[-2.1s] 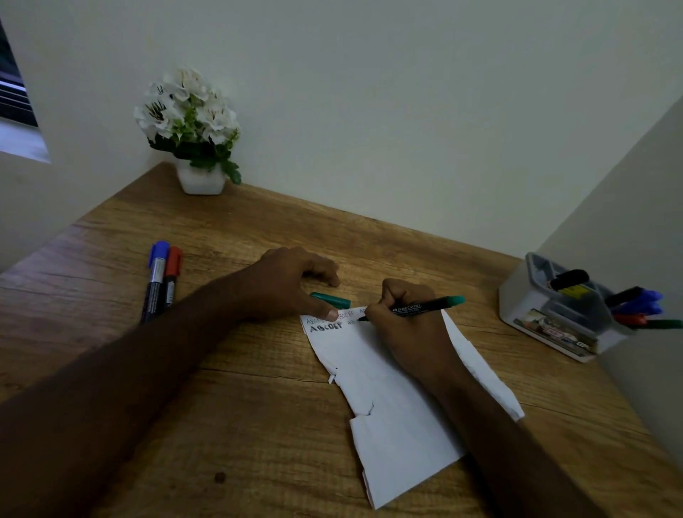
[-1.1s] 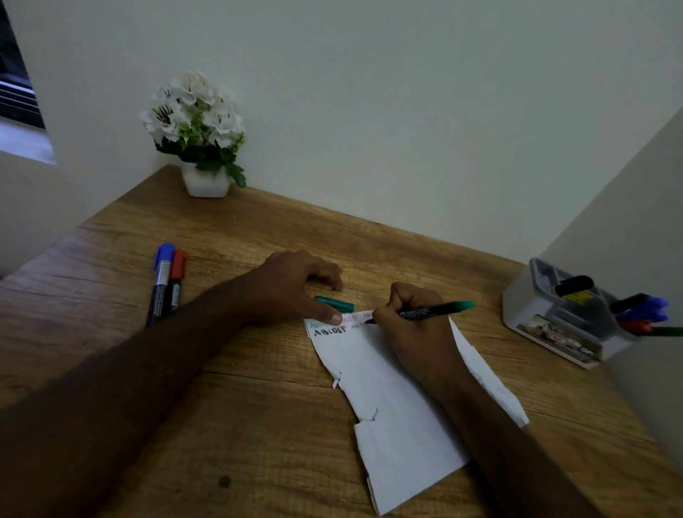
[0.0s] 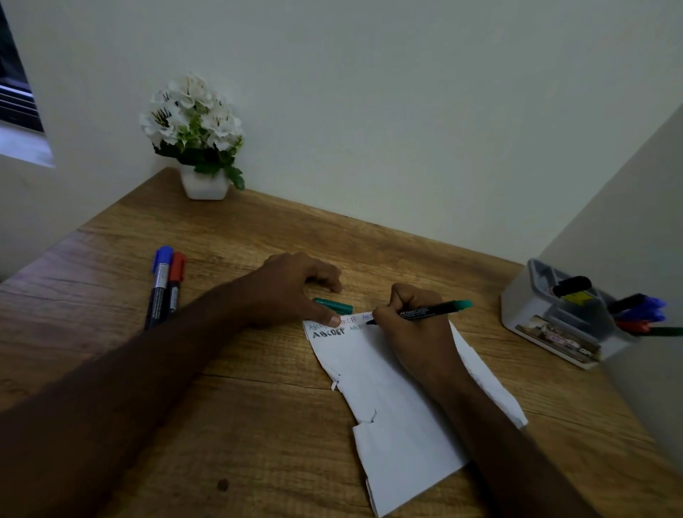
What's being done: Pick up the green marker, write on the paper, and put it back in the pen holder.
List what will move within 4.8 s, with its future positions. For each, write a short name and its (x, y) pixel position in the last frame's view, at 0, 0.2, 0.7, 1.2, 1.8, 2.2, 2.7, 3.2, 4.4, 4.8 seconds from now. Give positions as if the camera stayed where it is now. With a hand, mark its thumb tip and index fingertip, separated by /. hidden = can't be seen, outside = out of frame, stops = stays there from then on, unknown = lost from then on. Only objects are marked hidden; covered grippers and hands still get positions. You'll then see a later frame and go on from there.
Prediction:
green marker: (422, 313) (422, 314) (443, 304) (440, 301) (424, 300) (422, 285) (453, 230) (623, 261) (549, 283) (549, 283)
green marker cap: (334, 307) (334, 306) (336, 293) (354, 282) (369, 295) (373, 284) (463, 269) (680, 247) hidden hidden
left hand: (341, 320)/(345, 285) (341, 320)/(345, 284) (337, 299)/(343, 285) (356, 287)/(363, 280) (365, 300)/(370, 293) (367, 298)/(365, 282) (412, 286)/(403, 280) (519, 279)/(511, 276) (389, 259)/(379, 262) (174, 233)/(184, 237)
right hand: (377, 311)/(397, 326) (378, 312)/(397, 326) (405, 297)/(400, 301) (408, 291)/(409, 302) (385, 291)/(398, 308) (379, 290)/(383, 288) (454, 268)/(466, 247) (646, 245)/(649, 249) (389, 259)/(398, 255) (204, 277)/(214, 275)

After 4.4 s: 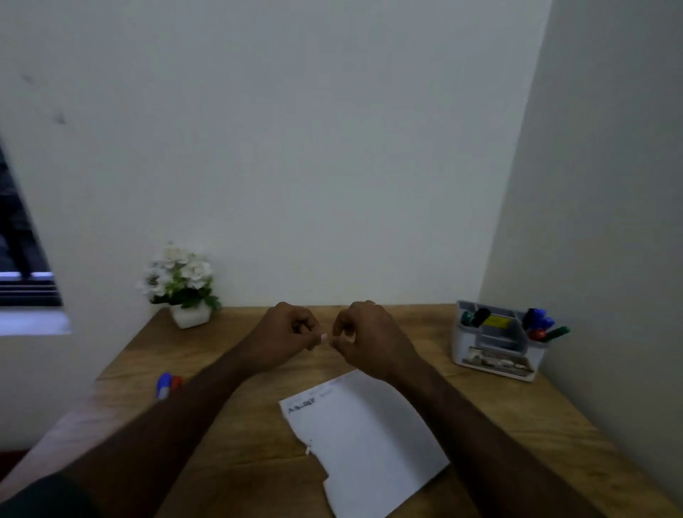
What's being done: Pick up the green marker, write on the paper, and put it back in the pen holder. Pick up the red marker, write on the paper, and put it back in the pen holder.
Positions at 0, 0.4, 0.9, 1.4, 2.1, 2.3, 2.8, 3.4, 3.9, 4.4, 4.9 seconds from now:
red marker: (177, 382) (177, 382) (179, 384) (277, 363) (344, 331) (323, 346) (361, 365) (373, 369) (367, 370) stops
red marker cap: (177, 381) (177, 381) (185, 381) (275, 360) (304, 345) (313, 362) (309, 375) stops
left hand: (327, 337)/(320, 342) (166, 362)/(174, 364) (156, 372)/(163, 373) (265, 353)/(271, 355) (296, 344)/(302, 347) (305, 364)/(309, 358) (314, 384)/(313, 363) (318, 393)/(316, 359) stops
right hand: (326, 338)/(334, 332) (191, 391)/(198, 387) (185, 390)/(189, 385) (275, 362)/(283, 366) (351, 341)/(329, 333) (350, 353)/(334, 333) (338, 358)/(339, 361) (344, 380)/(357, 388) stops

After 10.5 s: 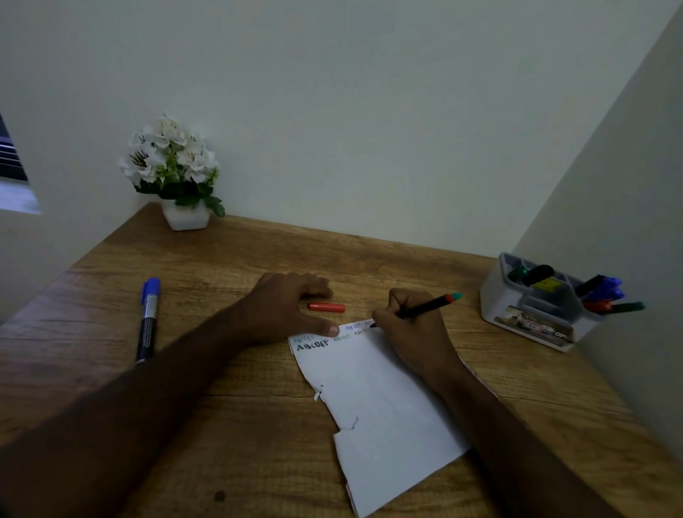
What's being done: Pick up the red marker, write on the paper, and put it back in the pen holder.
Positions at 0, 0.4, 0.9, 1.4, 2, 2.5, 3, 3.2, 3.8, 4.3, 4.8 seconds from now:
red marker: (418, 310) (418, 310) (431, 307) (434, 308) (410, 310) (410, 306) (425, 265) (410, 254) (589, 239) (539, 252) (528, 260)
red marker cap: (327, 307) (327, 307) (328, 306) (351, 295) (361, 311) (362, 308) (392, 293) (432, 284) (625, 222) (543, 243) (530, 256)
left hand: (340, 331)/(335, 291) (341, 330)/(335, 291) (341, 317)/(335, 290) (346, 293)/(356, 289) (356, 305)/(358, 316) (364, 300)/(358, 318) (363, 292)/(369, 300) (378, 287)/(379, 296) (497, 256)/(487, 264) (499, 264)/(487, 272) (446, 258)/(440, 268)
right hand: (378, 315)/(398, 326) (379, 315)/(400, 326) (389, 304)/(399, 315) (402, 299)/(404, 309) (371, 304)/(383, 318) (371, 304)/(386, 313) (412, 278)/(398, 270) (417, 278)/(414, 261) (602, 227)/(610, 223) (523, 256)/(538, 250) (460, 242)/(467, 246)

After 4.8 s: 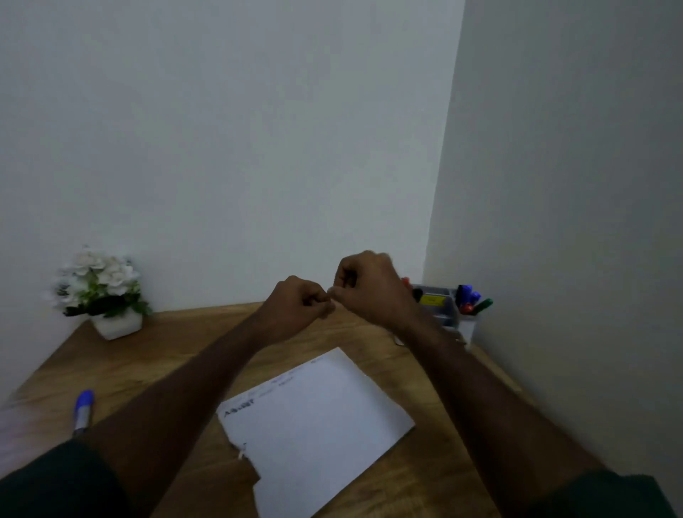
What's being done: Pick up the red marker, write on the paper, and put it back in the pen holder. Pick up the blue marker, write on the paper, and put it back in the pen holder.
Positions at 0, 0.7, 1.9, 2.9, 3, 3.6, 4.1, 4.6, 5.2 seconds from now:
blue marker: (82, 417) (53, 447) (264, 352) (312, 348) (298, 349) (311, 357) (309, 362) stops
blue marker cap: (84, 399) (77, 403) (266, 349) (266, 361) (271, 366) (263, 375) stops
torn white paper sheet: (315, 429) (315, 429) (315, 429) (315, 429) (292, 453) (294, 465) stops
left hand: (331, 306)/(328, 314) (34, 409)/(40, 415) (258, 349)/(265, 343) (255, 354)/(263, 361) (259, 358)/(265, 366) (268, 392)/(274, 362) stops
right hand: (333, 291)/(338, 293) (51, 425)/(86, 410) (259, 353)/(275, 354) (289, 336)/(298, 346) (287, 330)/(287, 348) (296, 372)/(303, 374) (294, 378)/(306, 379) stops

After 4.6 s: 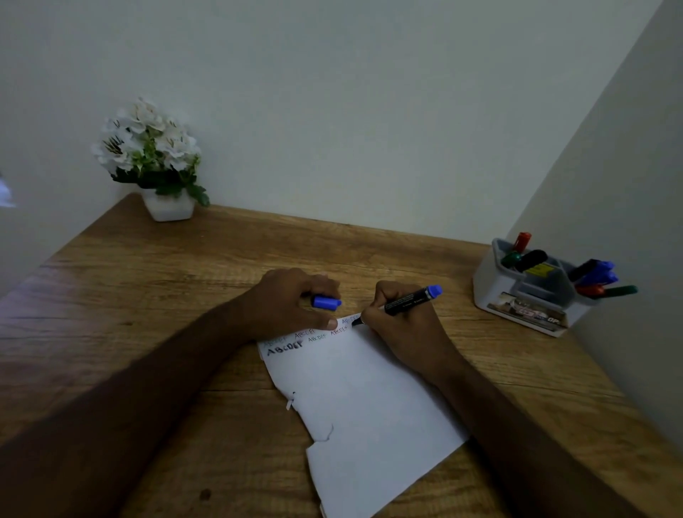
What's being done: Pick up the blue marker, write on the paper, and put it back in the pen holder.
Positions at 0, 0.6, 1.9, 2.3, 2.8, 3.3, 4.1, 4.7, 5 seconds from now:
right hand: (366, 315)/(386, 322) (367, 316)/(387, 323) (372, 310)/(395, 320) (373, 311)/(397, 319) (377, 309)/(399, 317) stops

